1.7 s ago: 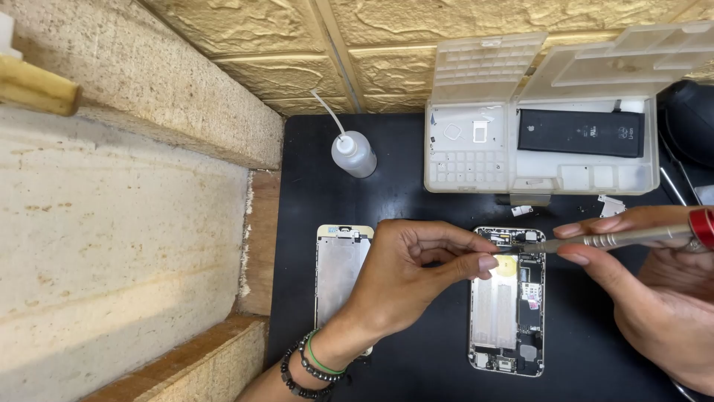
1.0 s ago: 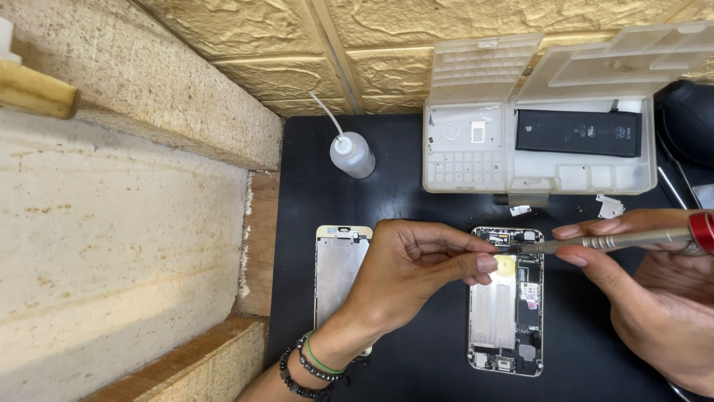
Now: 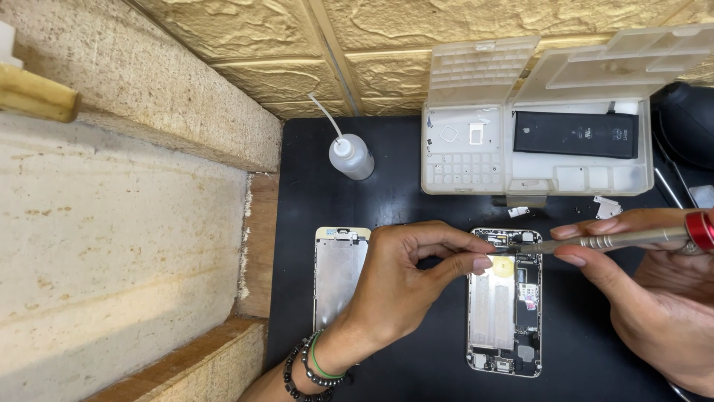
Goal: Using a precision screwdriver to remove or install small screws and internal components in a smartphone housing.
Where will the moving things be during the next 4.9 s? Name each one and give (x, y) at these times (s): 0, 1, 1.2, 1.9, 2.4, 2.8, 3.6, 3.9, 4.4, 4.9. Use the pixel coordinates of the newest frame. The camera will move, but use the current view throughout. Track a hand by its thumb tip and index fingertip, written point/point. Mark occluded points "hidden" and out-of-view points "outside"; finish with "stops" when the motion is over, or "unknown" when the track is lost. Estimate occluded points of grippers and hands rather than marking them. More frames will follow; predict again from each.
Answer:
silver precision screwdriver with red cap: (619, 240) (611, 220) (611, 213) (616, 230) (612, 234) (607, 242) (602, 238) (609, 231) (611, 206) (601, 202)
left hand: (489, 261)/(492, 248) (480, 246)/(477, 240) (479, 245)/(486, 243) (482, 249)/(482, 236) (486, 253)/(480, 239) (486, 253)/(480, 239) (490, 237)/(491, 230) (488, 240)/(490, 232) (485, 234)/(490, 237) (499, 250)/(495, 249)
right hand: (563, 246)/(581, 245) (562, 219)/(586, 226) (565, 214)/(600, 225) (566, 235)/(575, 238) (563, 233)/(591, 241) (553, 242)/(580, 252) (555, 233)/(589, 250) (562, 228)/(582, 232) (576, 207)/(683, 160) (597, 201)/(602, 133)

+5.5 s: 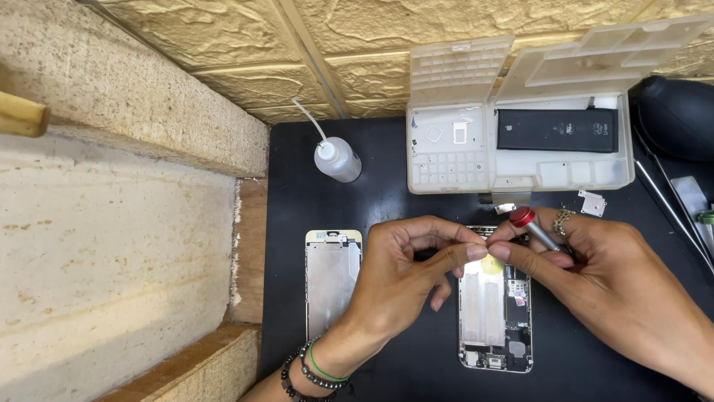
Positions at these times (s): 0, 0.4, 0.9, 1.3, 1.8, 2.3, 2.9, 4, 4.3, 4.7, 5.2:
silver precision screwdriver with red cap: (542, 236) (541, 235) (527, 230) (510, 232) (501, 240) (504, 232) (533, 225) (536, 229) (524, 237) (522, 243) (521, 244)
left hand: (486, 249)/(481, 248) (484, 251)/(481, 247) (453, 230)/(469, 215) (436, 239)/(464, 223) (433, 245)/(460, 227) (437, 248)/(459, 227) (452, 229)/(462, 238) (456, 221)/(459, 241) (456, 221)/(466, 236) (447, 218)/(463, 237) (453, 221)/(463, 236)
right hand: (499, 252)/(485, 248) (498, 247)/(486, 249) (498, 246)/(561, 277) (498, 248)/(493, 228) (497, 247)/(494, 219) (495, 241)/(492, 221) (495, 245)/(569, 269) (497, 241)/(532, 261) (505, 249)/(513, 245) (509, 250)/(493, 226) (505, 251)/(491, 223)

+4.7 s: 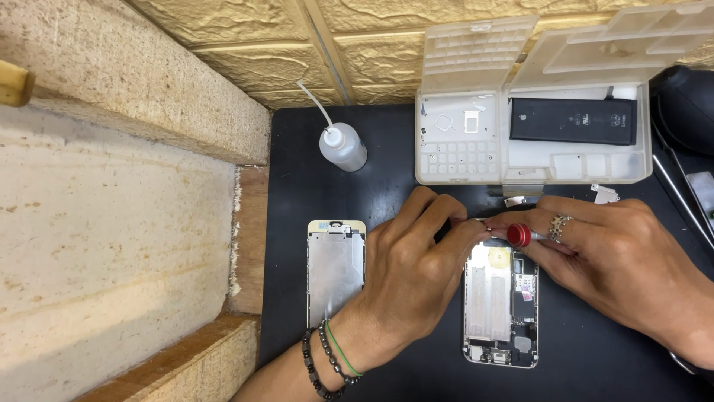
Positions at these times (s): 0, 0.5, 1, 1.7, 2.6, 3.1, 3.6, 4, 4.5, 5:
silver precision screwdriver with red cap: (534, 237) (533, 238) (525, 244) (529, 238) (593, 185) (585, 189) (574, 209) (575, 212) (570, 214) (577, 209)
left hand: (458, 209)/(476, 229) (465, 212)/(476, 228) (468, 207)/(468, 215) (441, 220)/(463, 229) (457, 239)/(474, 221) (442, 234)/(469, 217) (441, 233)/(468, 216) (442, 235)/(469, 218) stops
right hand: (521, 244)/(504, 219) (517, 245)/(503, 216) (510, 241)/(496, 217) (527, 236)/(562, 252) (597, 182)/(556, 164) (609, 183)/(629, 164) (584, 215)/(627, 199) (585, 219)/(628, 202) (576, 223)/(612, 209) (584, 217)/(626, 202)

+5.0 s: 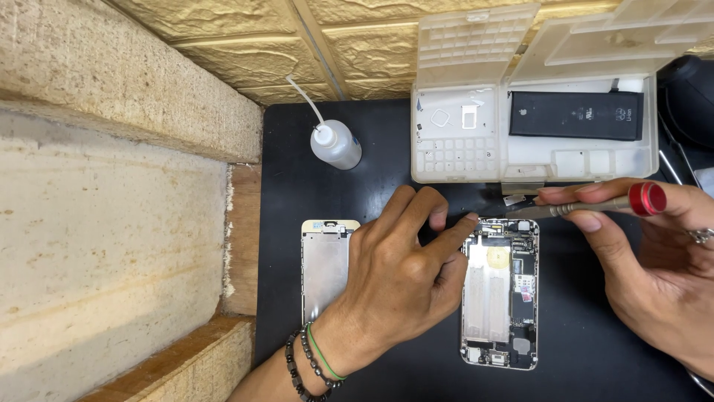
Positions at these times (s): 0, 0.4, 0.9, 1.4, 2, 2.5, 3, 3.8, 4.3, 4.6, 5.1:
silver precision screwdriver with red cap: (580, 208) (587, 201) (583, 182) (590, 183) (590, 185) (586, 188) (546, 213) (515, 238) (515, 240) (522, 234) (523, 232)
left hand: (439, 238)/(472, 217) (443, 242)/(479, 219) (457, 232)/(476, 219) (475, 230)/(473, 220) (491, 251)/(479, 226) (488, 247)/(483, 234) (429, 240)/(429, 239) (408, 272)/(393, 297) (426, 271)/(398, 297) (419, 268)/(391, 297) (427, 269)/(404, 299)
right hand: (588, 216)/(632, 201) (595, 206)/(644, 177) (593, 174)/(606, 173) (610, 176)/(643, 153) (619, 174)/(618, 159) (613, 179)/(610, 171) (559, 208)/(563, 204) (524, 241)/(529, 230) (527, 241)/(537, 229) (534, 232)/(541, 230) (535, 227)/(542, 231)

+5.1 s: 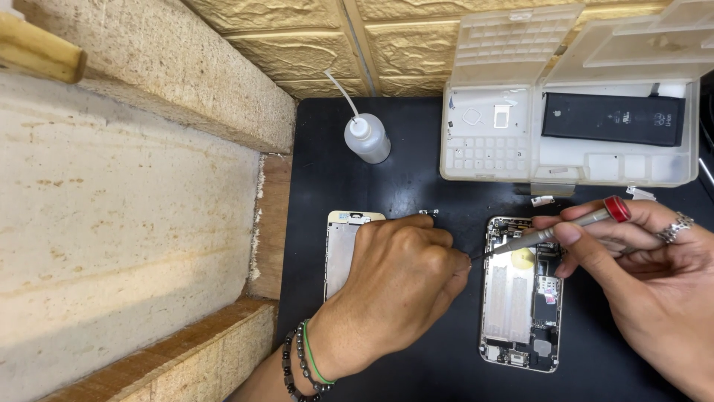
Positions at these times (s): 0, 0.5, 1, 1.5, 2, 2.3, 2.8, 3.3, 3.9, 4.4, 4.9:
silver precision screwdriver with red cap: (552, 232) (572, 222) (589, 216) (629, 200) (590, 253) (586, 258) (565, 262) (611, 248) (579, 284) (586, 274) (571, 270)
left hand: (452, 263)/(429, 291) (430, 261)/(412, 287) (463, 243)/(448, 256) (503, 228)/(492, 253) (509, 231)/(484, 275) (508, 230)/(490, 263) (506, 222)/(489, 277) (525, 245)/(531, 224) (526, 250)/(525, 255) (522, 247)/(519, 247) (512, 242)/(520, 244)
right hand: (565, 227)/(572, 231) (587, 212)/(599, 224) (606, 205)/(622, 201) (629, 211)/(599, 209) (521, 260)/(521, 242) (525, 253)/(523, 235) (528, 251)/(533, 229) (549, 235)/(551, 219) (541, 263)/(550, 234) (541, 260)/(540, 233) (537, 256)/(535, 228)

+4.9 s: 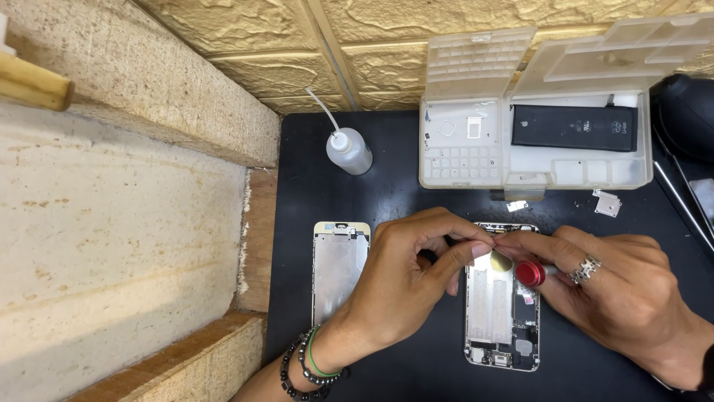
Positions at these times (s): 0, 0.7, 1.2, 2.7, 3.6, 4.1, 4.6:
silver precision screwdriver with red cap: (542, 271) (551, 280) (545, 258) (523, 245) (524, 243) (529, 243) (531, 245)
left hand: (486, 246)/(493, 248) (489, 245)/(490, 250) (473, 227)/(477, 218) (472, 227)/(472, 217) (473, 227)/(473, 226) (472, 231)/(471, 236) (472, 231)/(469, 238)
right hand: (512, 259)/(508, 233) (515, 264)/(513, 236) (529, 246)/(512, 225) (501, 236)/(491, 212) (497, 234)/(497, 218) (502, 234)/(502, 216) (502, 239)/(508, 225)

